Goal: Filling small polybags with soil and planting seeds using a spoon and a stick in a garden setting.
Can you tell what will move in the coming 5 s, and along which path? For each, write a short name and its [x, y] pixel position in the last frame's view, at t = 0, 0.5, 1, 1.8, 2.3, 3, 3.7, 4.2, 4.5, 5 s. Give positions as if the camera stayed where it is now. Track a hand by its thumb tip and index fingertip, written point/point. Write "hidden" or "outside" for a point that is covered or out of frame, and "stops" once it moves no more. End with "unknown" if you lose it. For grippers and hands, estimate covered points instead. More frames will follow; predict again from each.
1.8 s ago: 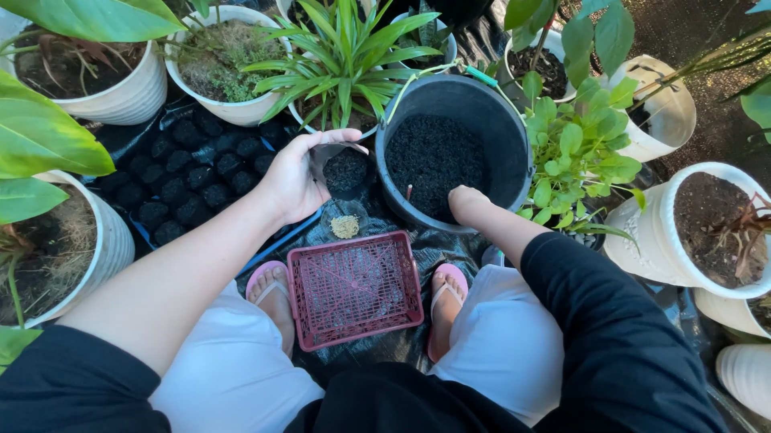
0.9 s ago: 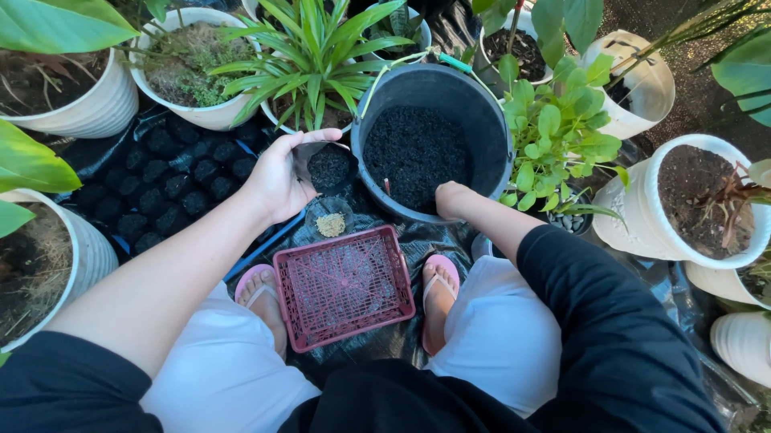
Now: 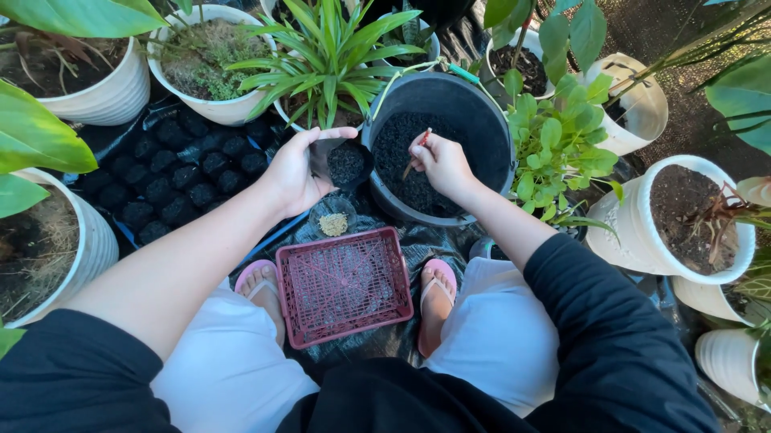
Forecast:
small black polybag of soil: [343, 162] [351, 168] [382, 191] [386, 194] [388, 197] stops
wooden chopstick with red patterned end: [416, 154] [543, 134] [473, 190] [468, 205] [459, 212] [479, 203] [463, 209] [465, 210] [483, 209] [461, 211]
left hand: [317, 130]/[353, 128] [327, 140]/[362, 140] [359, 157]/[394, 160] [367, 158]/[400, 164] [371, 161]/[402, 165] [372, 158]/[404, 161] [373, 160]/[404, 165] stops
right hand: [414, 147]/[410, 153] [544, 126]/[558, 123] [437, 191]/[464, 178] [432, 197]/[452, 194] [422, 204]/[440, 201] [445, 195]/[466, 195] [424, 201]/[445, 199] [429, 202]/[447, 197] [448, 199]/[472, 199] [425, 205]/[442, 200]

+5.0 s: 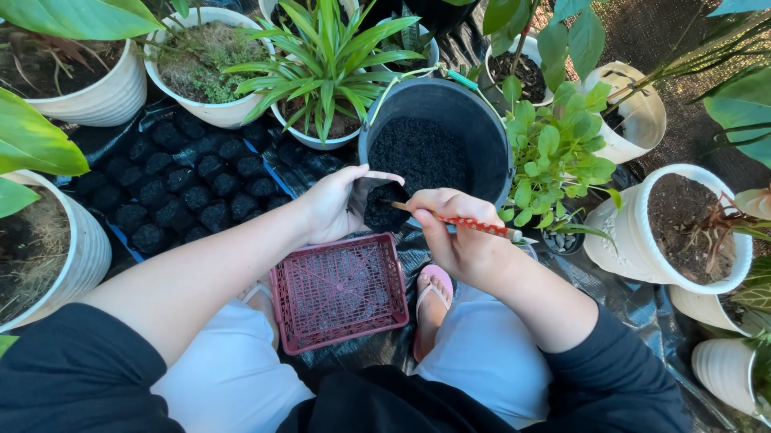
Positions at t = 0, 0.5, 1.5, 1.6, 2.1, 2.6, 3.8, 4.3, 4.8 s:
small black polybag of soil: [381, 204] [380, 203] [337, 178] [336, 179] [316, 165] [287, 138] [260, 136] [263, 147] [270, 149]
wooden chopstick with red patterned end: [452, 219] [457, 225] [404, 176] [403, 178] [391, 190] stops
left hand: [366, 166]/[398, 174] [363, 164]/[398, 171] [314, 142]/[349, 145] [313, 144]/[349, 146] [292, 131]/[328, 131] [250, 105]/[282, 106] [225, 109]/[267, 105] [230, 115]/[267, 113] [239, 118]/[273, 116]
right hand: [416, 211]/[433, 208] [424, 213]/[443, 214] [403, 181]/[400, 182] [401, 184]/[399, 185] [404, 203]/[407, 149] [381, 205]/[366, 187] [331, 221]/[322, 220] [318, 215]/[317, 218] [320, 220]/[317, 222]

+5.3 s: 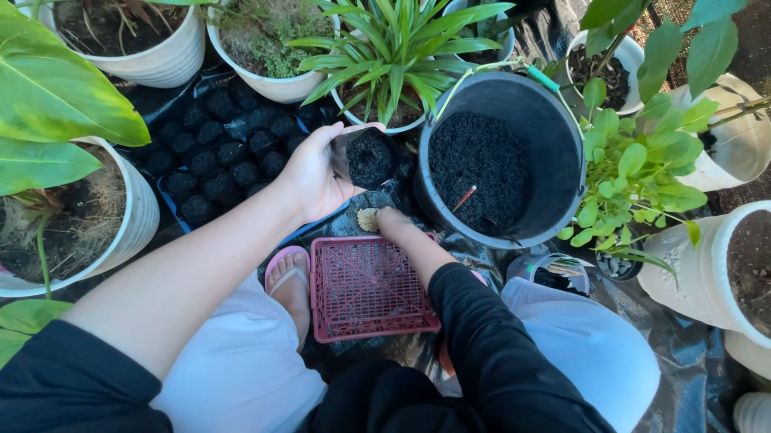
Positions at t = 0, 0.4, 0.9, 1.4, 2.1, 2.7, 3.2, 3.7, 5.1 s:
left hand: [342, 123]/[375, 122] [348, 130]/[377, 128] [340, 131]/[370, 129] [347, 133]/[375, 132] stops

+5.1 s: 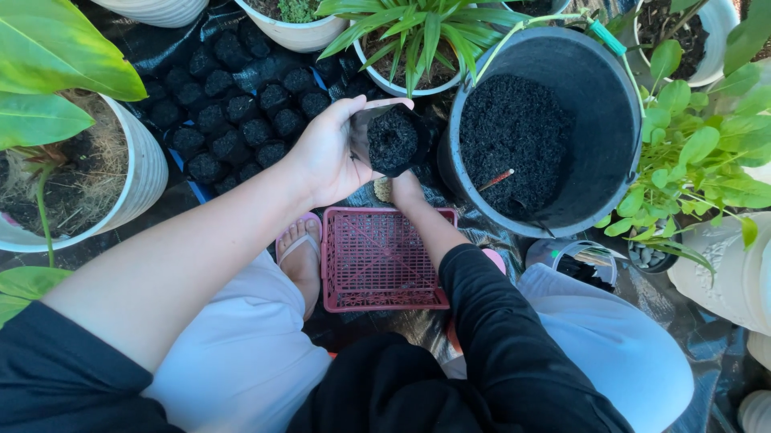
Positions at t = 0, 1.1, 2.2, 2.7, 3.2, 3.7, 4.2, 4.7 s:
small black polybag of soil: [390, 138] [379, 159] [459, 235] [457, 231] [458, 233] [461, 238] [443, 231] [402, 163]
small white seed scoop: hidden [463, 170] [481, 271] [482, 279] [483, 281] [487, 285] [510, 256] hidden
left hand: [365, 99]/[400, 97] [360, 120]/[393, 117] [451, 191]/[490, 200] [444, 186]/[485, 195] [447, 186]/[488, 197] [448, 188]/[490, 200] [428, 181]/[471, 194] [380, 119]/[413, 114]
right hand: [388, 185]/[384, 186] [483, 181]/[478, 179] [508, 276]/[500, 269] [511, 304]/[501, 276] [500, 300]/[498, 282] [507, 313]/[500, 280] [547, 270]/[526, 259] [409, 200]/[410, 198]

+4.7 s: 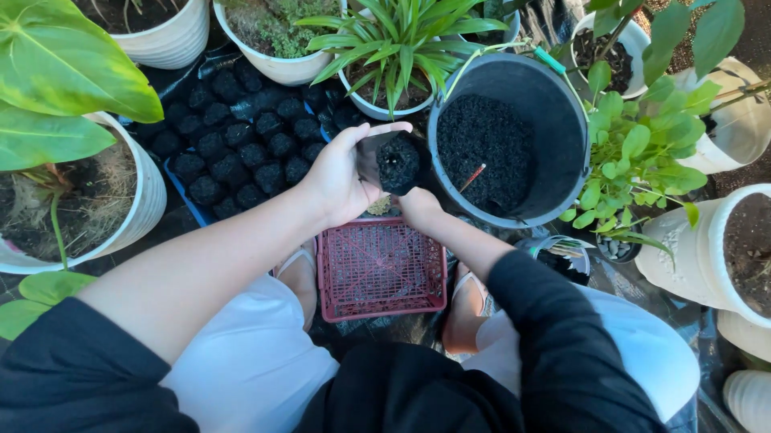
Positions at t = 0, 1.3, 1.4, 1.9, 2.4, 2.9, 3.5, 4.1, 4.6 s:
small black polybag of soil: [393, 161] [455, 175] [466, 178] [469, 178] [455, 187] [460, 223] [455, 225] [456, 219] [454, 203]
wooden chopstick with red patterned end: [472, 178] [488, 172] [495, 167] [543, 128] outside [665, 300] [643, 310] [631, 216] [612, 288]
left hand: [373, 123]/[399, 120] [434, 136]/[469, 137] [446, 136]/[481, 135] [449, 144]/[476, 138] [431, 157]/[471, 152] [442, 184]/[480, 187] [438, 184]/[477, 191] [440, 185]/[481, 190] [438, 163]/[478, 170]
right hand: [397, 208]/[398, 207] [467, 176]/[501, 149] [453, 178]/[469, 167] [536, 112]/[534, 121] outside [642, 296]/[684, 306] [616, 305]/[658, 313] [640, 211]/[661, 208] [595, 286]/[636, 297]

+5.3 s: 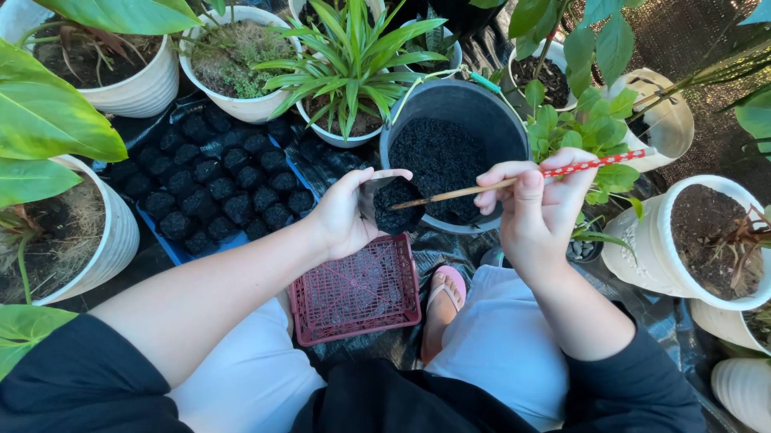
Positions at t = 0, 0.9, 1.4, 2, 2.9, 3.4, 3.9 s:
small black polybag of soil: [393, 204] [396, 205] [395, 204] [392, 200] [380, 187] [365, 173] [367, 176]
wooden chopstick with red patterned end: [520, 179] [513, 176] [527, 174] [528, 185] [573, 155] [427, 171] [413, 198]
left hand: [372, 171]/[409, 168] [385, 167]/[428, 163] [373, 174]/[410, 174] [378, 164]/[419, 159] [354, 157]/[390, 155] [340, 145]/[371, 138] [340, 146]/[372, 140]
right hand: [537, 171]/[550, 165] [528, 165]/[543, 158] [535, 167]/[551, 160] [533, 179]/[548, 173] [580, 141]/[594, 139] [422, 175]/[422, 179] [432, 206]/[428, 193]

